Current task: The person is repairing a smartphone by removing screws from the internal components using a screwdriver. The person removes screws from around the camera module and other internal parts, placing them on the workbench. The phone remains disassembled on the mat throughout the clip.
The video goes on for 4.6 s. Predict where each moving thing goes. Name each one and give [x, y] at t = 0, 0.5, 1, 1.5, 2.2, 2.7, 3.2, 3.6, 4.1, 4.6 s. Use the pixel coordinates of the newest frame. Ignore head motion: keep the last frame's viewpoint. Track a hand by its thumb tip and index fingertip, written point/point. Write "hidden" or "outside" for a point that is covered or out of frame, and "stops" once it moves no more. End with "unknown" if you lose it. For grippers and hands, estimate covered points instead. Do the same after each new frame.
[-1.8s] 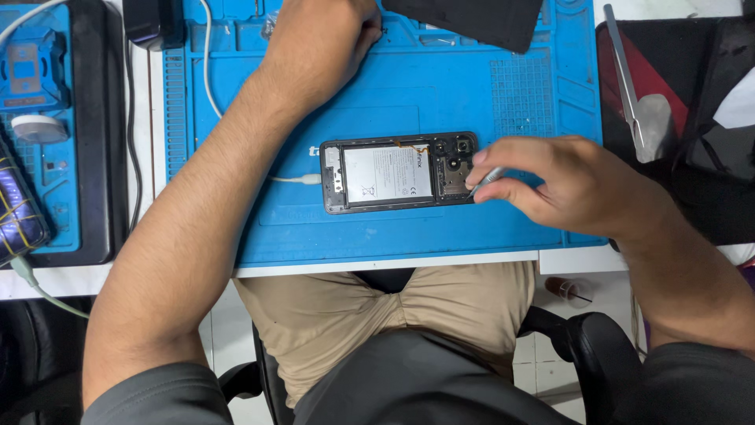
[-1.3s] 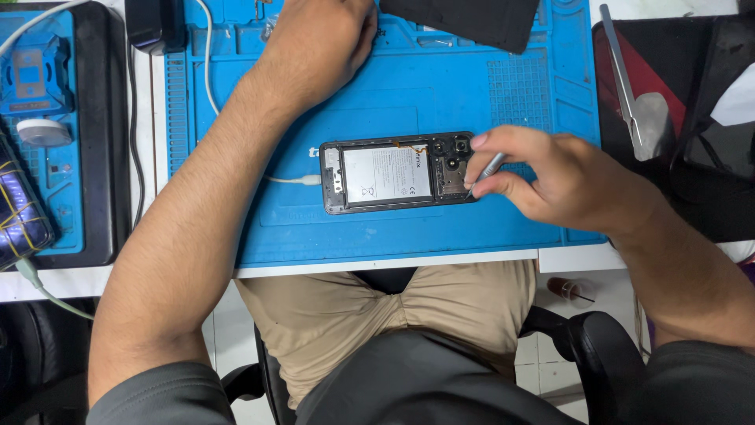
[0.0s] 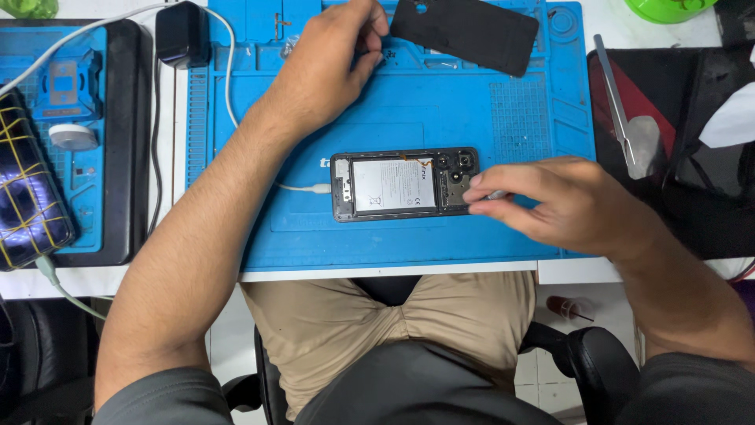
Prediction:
silver screwdriver with red cap: [493, 195] [493, 187] [569, 125] [570, 132] [564, 132] [564, 133] [551, 140] [492, 171] [472, 190] [476, 186]
tiny black screw: hidden hidden [466, 150] [467, 158] [466, 158] [466, 154] [468, 168] hidden hidden hidden
left hand: [376, 55]/[377, 31] [401, 77]/[406, 59] [456, 159]/[463, 141] [460, 156]/[466, 139] [460, 154]/[465, 138] [460, 152]/[464, 134] [462, 173]/[465, 147] [441, 200]/[460, 180] [440, 196]/[460, 179] unknown
right hand: [478, 213]/[482, 184] [477, 201]/[478, 172] [544, 125]/[616, 90] [543, 136]/[614, 98] [536, 135]/[608, 95] [536, 137]/[610, 97] [518, 151]/[577, 104] [476, 183]/[497, 136] [463, 205]/[469, 167] [472, 198]/[474, 165]

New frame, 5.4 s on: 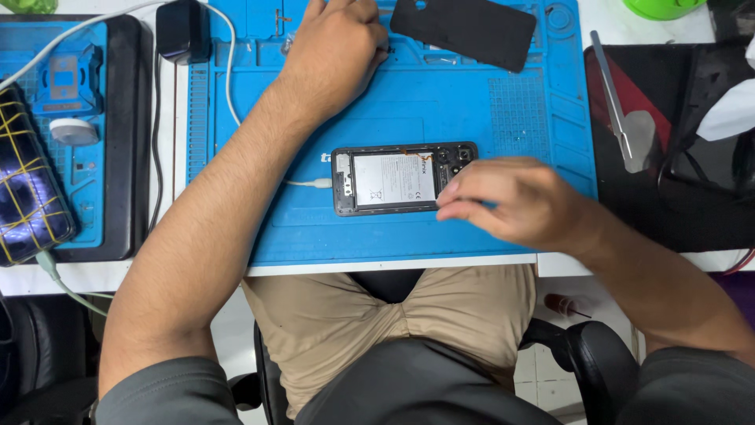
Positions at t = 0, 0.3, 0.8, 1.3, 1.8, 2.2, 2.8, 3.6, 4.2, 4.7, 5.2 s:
silver screwdriver with red cap: [460, 197] [468, 194] [462, 193] [474, 170] [473, 156] [464, 132] [508, 69] [480, 108] [459, 125] [418, 158] [404, 173]
opened smartphone with exposed battery: [405, 178] [405, 178] [405, 178] [405, 178] [405, 178] [413, 180] [437, 166] stops
left hand: [384, 54]/[381, 46] [382, 53]/[381, 49] [384, 49]/[375, 30] [366, 47]/[359, 45] [295, 162]/[287, 180] [326, 182]/[324, 176] [386, 171]/[394, 137] [389, 175]/[393, 132] [396, 179]/[393, 140] [391, 197]/[402, 159] [387, 181]/[394, 151]
right hand: [446, 212]/[456, 184] [464, 206]/[462, 173] [455, 205]/[454, 169] [455, 183]/[465, 132] [471, 157]/[473, 106] [450, 227]/[449, 143] [490, 98]/[476, 38] [468, 119]/[542, 31] [445, 136]/[487, 66] [410, 173]/[411, 120] [409, 176]/[397, 151]

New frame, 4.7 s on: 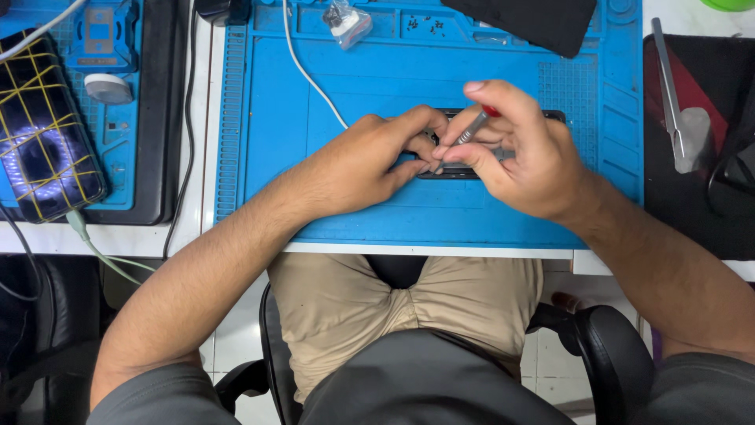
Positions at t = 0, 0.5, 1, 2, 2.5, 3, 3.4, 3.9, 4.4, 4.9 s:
silver screwdriver with red cap: [468, 133] [453, 148] [459, 144] [446, 147] [456, 140] [448, 143] [433, 133] [491, 90] [512, 86] [512, 90]
left hand: [431, 174]/[447, 135] [429, 157]/[440, 125] [395, 1]/outside [400, 12]/outside [407, 5]/outside [407, 6]/outside [391, 63]/[384, 67] [408, 130]/[407, 135] [417, 136]/[421, 144] [420, 138]/[421, 143]
right hand: [453, 150]/[469, 91] [455, 152]/[450, 124] [451, 155]/[453, 117] [441, 170]/[436, 138] [439, 162]/[433, 119] [437, 154]/[430, 111] [422, 154]/[428, 102] [467, 112]/[510, 40] [491, 100]/[565, 34] [491, 103]/[563, 38]

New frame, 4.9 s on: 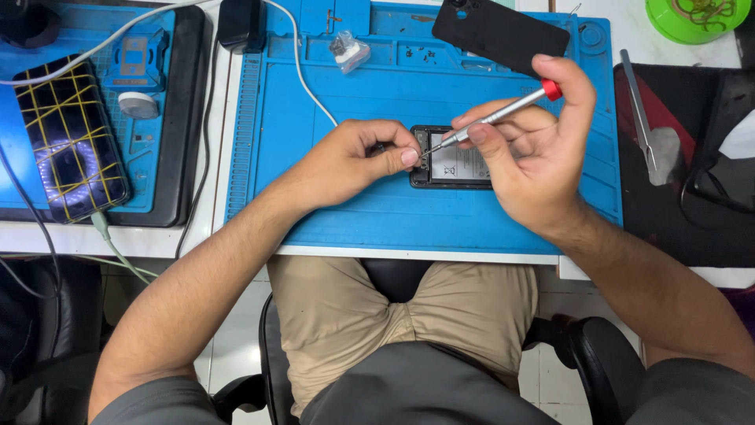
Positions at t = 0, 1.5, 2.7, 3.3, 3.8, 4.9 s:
silver screwdriver with red cap: [495, 116] [428, 156] [427, 160] [428, 156] [433, 150] [433, 148]
left hand: [416, 158]/[418, 162] [410, 177]/[422, 170] [397, 38]/[392, 27] [394, 40]/[401, 23] [408, 35]/[409, 22] [412, 124]/[419, 105]
right hand: [478, 127]/[536, 74] [430, 167]/[422, 134] [424, 178]/[422, 142] [415, 171]/[416, 129] [419, 161]/[415, 118] [420, 168]/[428, 116]

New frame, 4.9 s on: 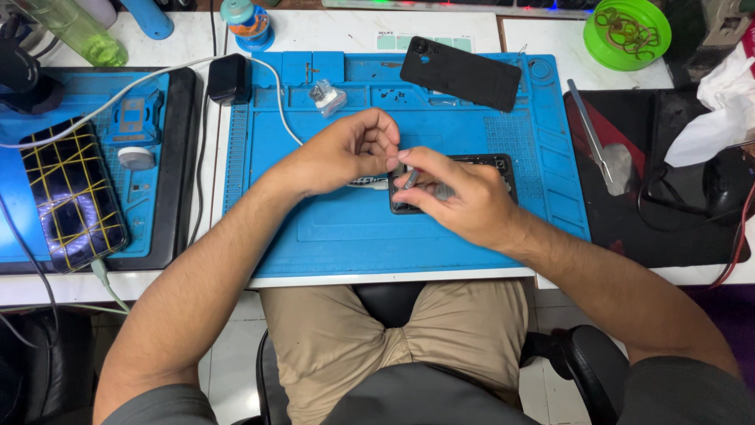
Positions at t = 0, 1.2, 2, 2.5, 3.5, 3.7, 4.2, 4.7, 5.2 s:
silver screwdriver with red cap: [410, 181] [474, 122] [473, 127] [448, 134] [418, 165] [423, 163] [426, 158] [406, 237] [416, 170]
left hand: [393, 163]/[397, 146] [402, 159]/[401, 146] [406, 158]/[400, 146] [408, 179]/[414, 154] [382, 169]/[392, 147] [235, 126]/[222, 86] [244, 198]/[236, 170] [254, 207]/[248, 182] [259, 208]/[257, 186]
right hand: [402, 199]/[403, 154] [453, 132]/[509, 86] [454, 136]/[507, 94] [435, 148]/[461, 91] [414, 178]/[409, 137] [419, 172]/[411, 139] [418, 165]/[417, 130] [410, 244]/[401, 207] [414, 171]/[403, 134]

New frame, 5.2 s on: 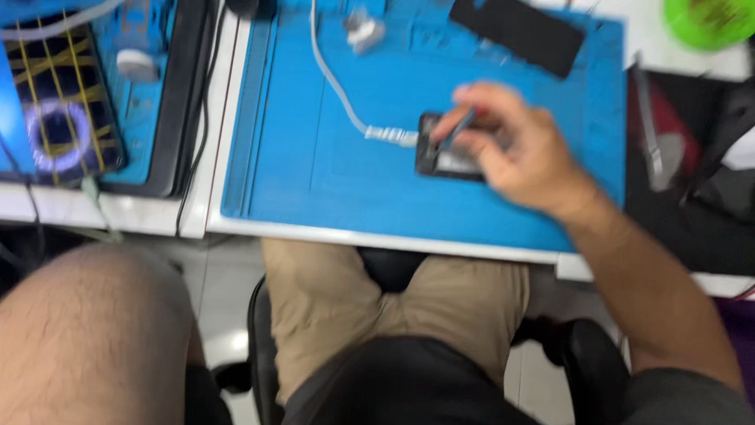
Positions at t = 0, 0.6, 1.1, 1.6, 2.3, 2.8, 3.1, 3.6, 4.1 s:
silver screwdriver with red cap: [457, 130] [460, 132] [469, 128] [456, 139] [465, 130] [472, 137] [469, 137] [466, 139] [534, 84]
left hand: [283, 150]/[284, 126] [281, 151]/[284, 130] [237, 94]/[233, 65] [132, 65]/[100, 23] [403, 72]/[417, 68] [435, 60]/[441, 52] [440, 66]/[446, 64] [441, 61]/[445, 42] [451, 112]/[447, 118]
right hand: [452, 132]/[453, 87] [446, 146]/[459, 102] [455, 141]/[470, 89] [444, 149]/[451, 107] [448, 146]/[460, 101] [457, 152]/[469, 109] [458, 150]/[463, 103] [456, 153]/[465, 102] [513, 90]/[578, 51]

